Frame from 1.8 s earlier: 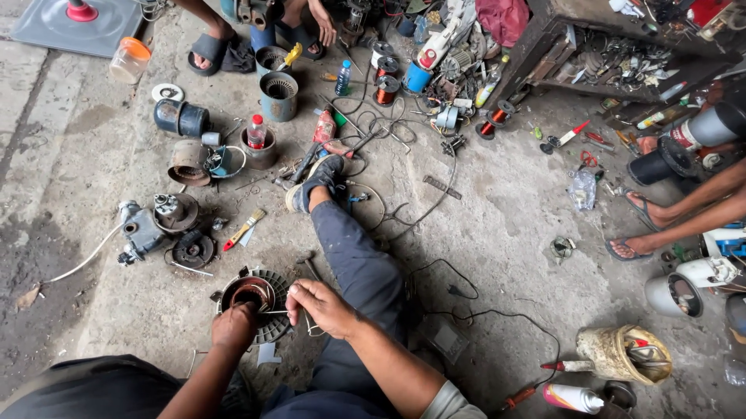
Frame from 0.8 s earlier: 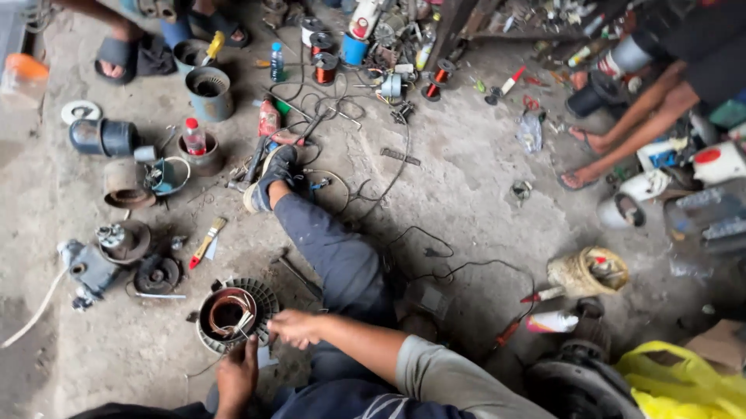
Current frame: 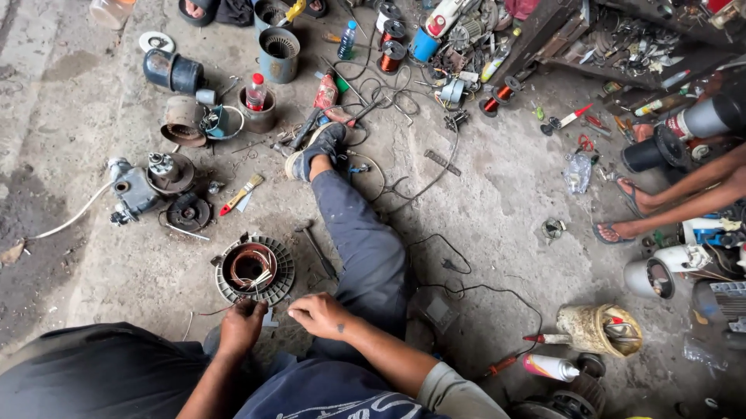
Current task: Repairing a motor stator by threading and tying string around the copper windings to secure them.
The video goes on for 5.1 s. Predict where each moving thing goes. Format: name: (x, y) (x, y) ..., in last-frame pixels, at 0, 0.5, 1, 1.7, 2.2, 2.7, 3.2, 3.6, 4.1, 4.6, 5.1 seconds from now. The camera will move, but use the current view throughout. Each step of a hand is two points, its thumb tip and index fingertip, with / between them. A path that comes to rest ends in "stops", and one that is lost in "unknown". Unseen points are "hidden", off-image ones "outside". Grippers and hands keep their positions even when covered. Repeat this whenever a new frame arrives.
white lacing string: (262, 296) (268, 309) (271, 303) (276, 296) (266, 287) (261, 291) (270, 295) (308, 256) (352, 311) (273, 310) (283, 296)
left hand: (263, 305)/(258, 310) (265, 305)/(270, 316) (265, 296)/(261, 298) (273, 322)/(273, 331) (276, 317)/(274, 329) (279, 315)/(275, 328) (279, 320)/(277, 327) (282, 320)/(278, 324) (276, 320)/(284, 318) (265, 327)/(270, 322) (280, 327)/(276, 325)
right hand: (293, 312)/(292, 310) (284, 318)/(278, 314) (291, 309)/(288, 312) (292, 273)/(289, 275) (268, 283)/(259, 282) (262, 286)/(254, 282) (263, 273)/(265, 272) (367, 193)/(367, 190) (499, 281)/(497, 264) (280, 303)/(275, 313) (287, 268)/(280, 278)

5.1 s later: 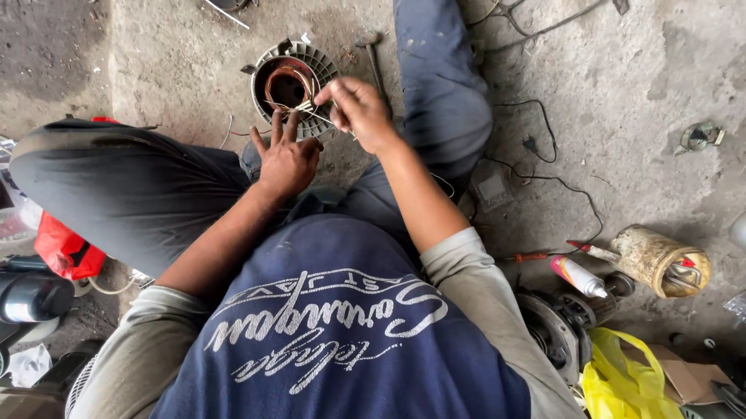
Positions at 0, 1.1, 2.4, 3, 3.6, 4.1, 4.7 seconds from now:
white lacing string: (325, 120) (321, 113) (317, 148) (340, 151) (415, 170) (405, 160) (393, 162)
left hand: (318, 153)/(314, 149) (301, 116)/(289, 111) (286, 123)/(279, 112) (306, 129)/(309, 132) (312, 135)/(305, 141) (305, 132)/(304, 139) (306, 123)/(309, 141)
right hand: (334, 86)/(323, 97) (358, 81)/(352, 96) (324, 158)/(317, 173) (332, 132)/(330, 143) (333, 155)/(346, 144) (321, 147)/(325, 153) (315, 152)/(310, 148)

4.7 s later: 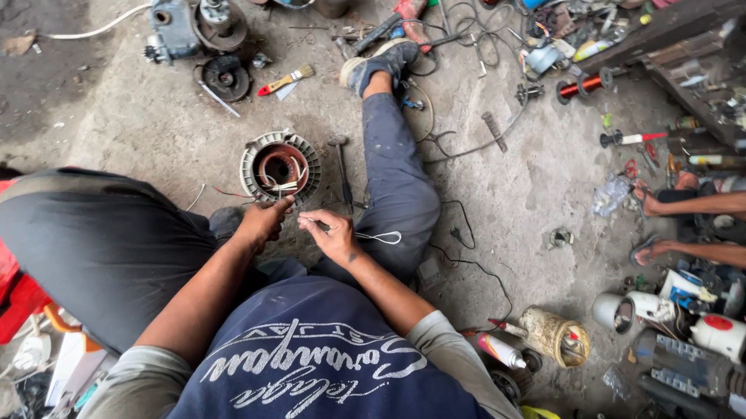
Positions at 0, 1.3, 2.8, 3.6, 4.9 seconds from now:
white lacing string: (364, 235) (317, 204) (419, 212) (339, 200) (322, 168)
left hand: (289, 197)/(287, 214) (295, 194)/(298, 195) (294, 204)/(293, 198) (283, 191)/(285, 189) (292, 181)/(280, 184)
right hand: (301, 221)/(298, 217) (313, 173)/(311, 173) (679, 271)/(671, 257) (328, 161)/(320, 169) (336, 153)/(325, 163)

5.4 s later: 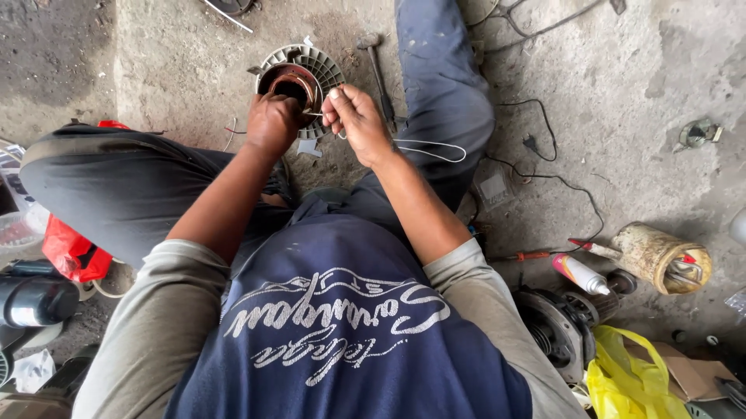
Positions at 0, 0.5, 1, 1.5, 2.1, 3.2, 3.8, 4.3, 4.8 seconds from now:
white lacing string: (332, 121) (332, 119) (318, 115) (314, 133) (322, 114) (323, 110) (316, 94) (294, 95) (310, 58)
left hand: (306, 114)/(297, 116) (298, 115)/(296, 122) (303, 110)/(298, 113) (290, 121)/(295, 109) (309, 129)/(314, 140) (313, 136)/(311, 129) stops
right hand: (333, 89)/(324, 109) (330, 86)/(323, 98) (325, 93)/(320, 104) (316, 142)/(312, 153) (340, 127)/(346, 124) (328, 90)/(324, 90) (300, 100)/(291, 95) (281, 66)/(278, 60) (337, 17)/outside

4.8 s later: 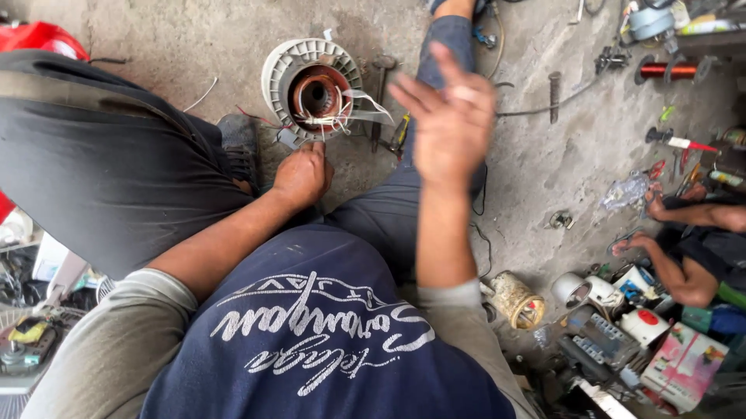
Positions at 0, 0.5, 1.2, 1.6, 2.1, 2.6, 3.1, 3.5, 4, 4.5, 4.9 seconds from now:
white lacing string: (367, 107) (433, 213) (328, 136) (342, 142) (332, 129) (333, 130) (342, 128) (331, 108) (333, 113) (332, 128) (330, 140)
motor stator with copper windings: (318, 97) (318, 97) (318, 97) (318, 97) (318, 97) (304, 87) (302, 90) (308, 84) (307, 89) (307, 87) (314, 90)
left hand: (325, 164)/(318, 156) (321, 167)/(318, 152) (320, 155)/(315, 150) (319, 157)/(319, 150) (311, 151)/(316, 117) (291, 113)/(296, 108) (293, 115)/(289, 115) (307, 97)/(302, 96) (306, 105)/(303, 103) (310, 105)/(307, 100) (306, 110)/(310, 100)
right hand: (437, 107)/(461, 84) (598, 333)/(627, 326) (349, 144)/(339, 150) (354, 128)/(344, 130) (361, 127)/(347, 138) (362, 121)/(350, 136) (367, 114)/(352, 125) (342, 121)/(332, 138) (348, 127)/(335, 143) (353, 145)/(340, 158) (354, 160)/(340, 167)

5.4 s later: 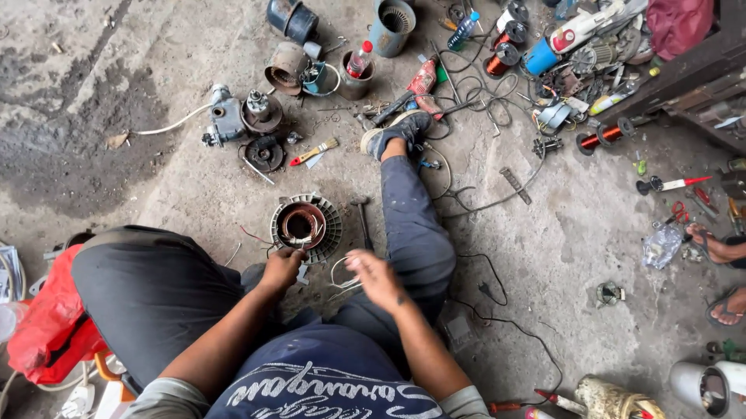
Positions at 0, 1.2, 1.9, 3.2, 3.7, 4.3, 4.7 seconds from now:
white lacing string: (340, 277) (313, 248) (329, 255) (311, 232) (316, 237) (359, 225) (408, 282)
left hand: (300, 250)/(305, 258) (315, 258)/(312, 264) (311, 247)/(318, 257) (319, 247)/(318, 257) (317, 252)/(314, 255) stops
right hand: (357, 264)/(348, 267) (340, 262)/(336, 257) (342, 245)/(336, 244) (318, 232)/(312, 229) (309, 221)/(310, 219) (456, 194)/(450, 185) (565, 323)/(566, 316)

